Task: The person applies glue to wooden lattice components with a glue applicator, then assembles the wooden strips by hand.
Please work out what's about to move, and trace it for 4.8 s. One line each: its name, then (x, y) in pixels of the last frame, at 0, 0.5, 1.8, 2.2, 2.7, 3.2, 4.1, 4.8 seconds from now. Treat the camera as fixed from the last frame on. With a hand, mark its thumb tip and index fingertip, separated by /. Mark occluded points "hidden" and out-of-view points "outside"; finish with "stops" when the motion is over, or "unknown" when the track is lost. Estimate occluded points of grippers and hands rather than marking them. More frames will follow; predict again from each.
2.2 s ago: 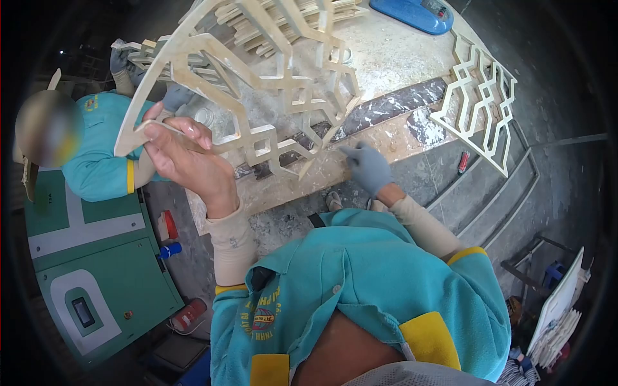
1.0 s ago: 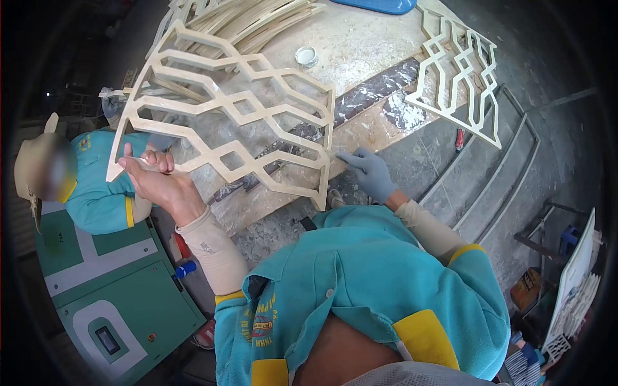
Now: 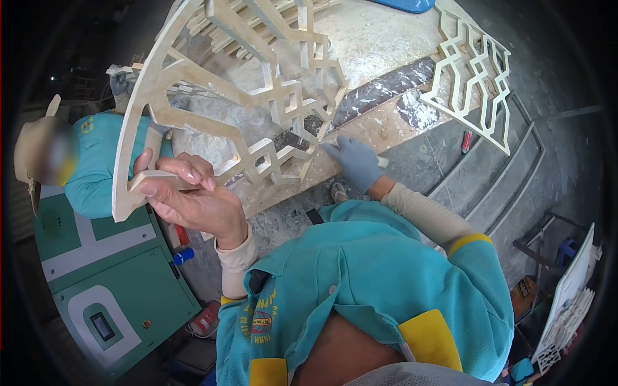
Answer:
wooden lattice panel: (272, 95) (265, 100) (246, 89) (249, 89) (249, 86) (244, 91) stops
blade-like glue applicator with pale handle: (350, 152) (352, 149) (349, 165) (346, 165) (344, 163) (345, 168) (352, 155) (351, 157)
left hand: (140, 191)/(147, 148) (142, 190)/(150, 146) (165, 135)/(180, 98) (160, 131)/(172, 97) (151, 127)/(163, 98) (159, 130)/(168, 99) stops
right hand: (345, 155)/(328, 141) (344, 153)/(327, 138) (345, 170)/(328, 156) (343, 174)/(326, 160) (344, 169)/(325, 154) (343, 172)/(325, 160) (347, 159)/(333, 146) (347, 161)/(329, 150)

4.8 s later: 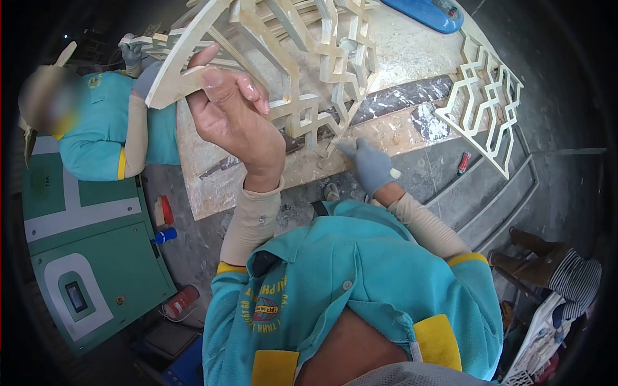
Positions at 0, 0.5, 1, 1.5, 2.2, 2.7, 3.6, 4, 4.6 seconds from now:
wooden lattice panel: (309, 58) (306, 58) (311, 52) (315, 51) (320, 44) (330, 43) (343, 47) (360, 46) (367, 29)
blade-like glue applicator with pale handle: (363, 155) (361, 155) (360, 165) (364, 139) (367, 127) (362, 133) (388, 132) (384, 135) (401, 151)
left hand: (207, 71)/(217, 47) (196, 69)/(205, 47) (198, 66)/(206, 46) (209, 68)/(216, 47) (222, 70)/(226, 47) (229, 73)/(232, 47) (249, 84)/(240, 53) (303, 97)/(273, 62) (300, 102)/(280, 75)
right hand: (359, 159)/(343, 145) (355, 159)/(342, 147) (354, 170)/(340, 156) (363, 146)/(353, 135) (364, 136)/(351, 128) (356, 139)/(347, 127) (388, 143)/(378, 128) (383, 152)/(356, 124) (396, 165)/(375, 133)

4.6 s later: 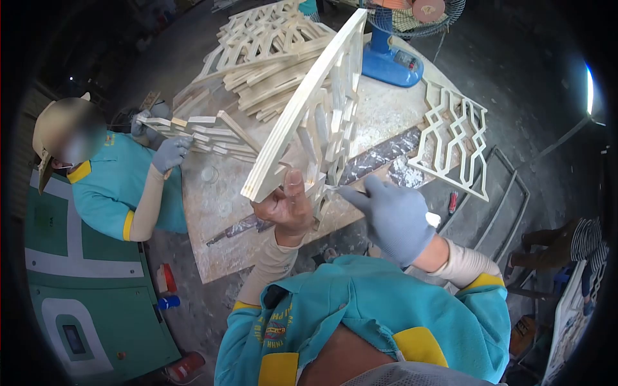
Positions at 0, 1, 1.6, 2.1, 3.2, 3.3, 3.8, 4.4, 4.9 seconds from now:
wooden lattice panel: (328, 116) (296, 124) (394, 122) (379, 154) (269, 155) (262, 162) (259, 162) (252, 167) (256, 167)
blade-like glue applicator with pale handle: (369, 198) (402, 215) (521, 166) (456, 155) (396, 125) (376, 120) (366, 127) (355, 136) (351, 169)
left hand: (291, 172)/(276, 154) (188, 178)/(209, 137) (268, 158)/(287, 148) (303, 202)/(314, 214) (166, 230)/(194, 214) (162, 241)/(190, 222) (166, 249)/(190, 231) (161, 240)/(190, 223) (158, 210)/(183, 193)
right hand: (367, 210)/(348, 188) (396, 186)/(391, 193) (522, 158)/(507, 144) (462, 127)/(433, 118) (396, 125)/(392, 124) (376, 118)/(374, 118) (331, 112)/(332, 111) (354, 139)/(350, 138) (352, 175)/(333, 174)

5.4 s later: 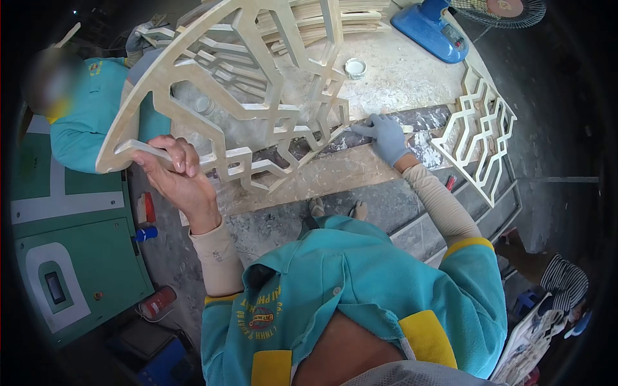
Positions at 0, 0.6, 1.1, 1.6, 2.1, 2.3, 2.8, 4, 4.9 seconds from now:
wooden lattice panel: (268, 114) (267, 118) (267, 122) (268, 124) (270, 124) (268, 120) (309, 121) (334, 115) (408, 143)
blade-like glue applicator with pale handle: (372, 126) (365, 132) (355, 144) (357, 138) (349, 150) (375, 151) (406, 157) (400, 169) (404, 177)
left hand: (131, 161)/(166, 139) (133, 164)/(170, 145) (135, 172)/(171, 153) (136, 177)/(173, 151) (136, 175)/(173, 151) (129, 168)/(167, 147) (167, 117)/(201, 110) (198, 81)/(222, 84) (252, 160)/(300, 136)
right hand: (375, 136)/(355, 128) (368, 143)/(350, 134) (354, 153)/(344, 140) (357, 149)/(346, 134) (353, 156)/(343, 144) (371, 157)/(368, 144) (402, 165)/(405, 152) (396, 172)/(398, 162) (401, 173)/(397, 156)

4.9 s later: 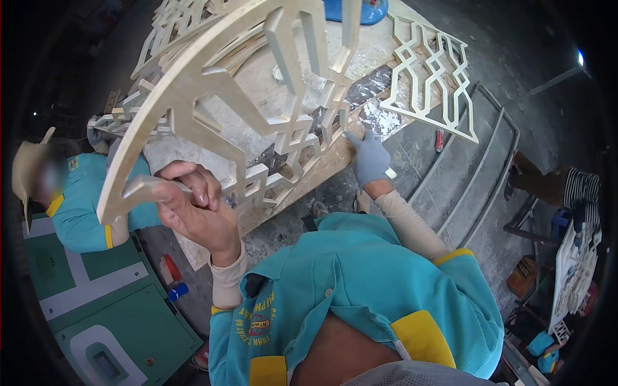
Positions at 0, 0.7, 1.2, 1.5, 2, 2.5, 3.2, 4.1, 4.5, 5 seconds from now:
wooden lattice panel: (280, 124) (271, 128) (275, 126) (267, 127) (258, 127) (255, 127) (240, 132) (230, 136) (231, 133) (233, 129)
blade-like glue applicator with pale handle: (363, 151) (364, 148) (354, 151) (360, 166) (339, 172) (336, 177) (330, 172) (326, 183) (329, 177) (334, 172)
left hand: (152, 195)/(187, 164) (149, 199)/(179, 170) (151, 202)/(185, 173) (146, 186)/(177, 160) (149, 180)/(176, 158) (151, 179)/(177, 157) (147, 168)/(173, 150) (147, 164)/(172, 148) unknown
right hand: (359, 148)/(348, 134) (356, 151)/(344, 140) (354, 156)/(344, 147) (350, 166)/(339, 157) (336, 177)/(323, 163) (331, 178)/(317, 165) (332, 176)/(334, 183) (328, 187)/(310, 174) (326, 183)/(312, 172) (332, 176)/(320, 163)

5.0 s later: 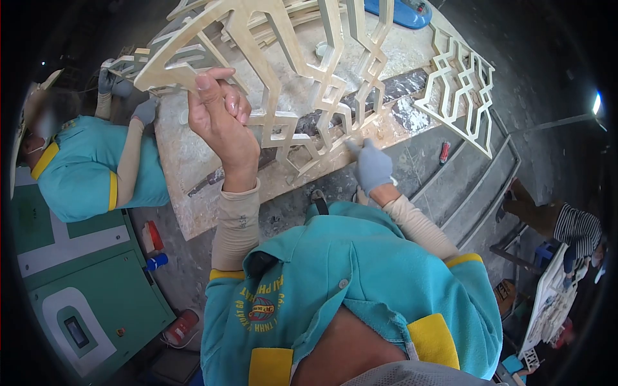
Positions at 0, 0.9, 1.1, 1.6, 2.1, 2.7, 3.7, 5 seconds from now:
wooden lattice panel: (311, 77) (337, 67) (345, 69) (346, 76) (338, 73) (342, 79) (343, 74) (358, 72)
blade-like glue applicator with pale handle: (363, 157) (371, 170) (366, 165) (361, 175) (365, 180) (357, 177) (359, 170) (385, 157)
left hand: (198, 78)/(230, 71) (254, 56)/(283, 60) (268, 58)/(293, 63) (284, 69)/(304, 72) (272, 61)/(293, 64) (286, 68)/(304, 69) (286, 65)/(306, 68) (299, 69)/(313, 69)
right hand: (361, 161)/(350, 146) (371, 175)/(356, 157) (366, 168)/(350, 152) (354, 176)/(342, 161) (365, 187)/(347, 168) (356, 177)/(343, 166) (354, 178)/(344, 163) (379, 166)/(368, 153)

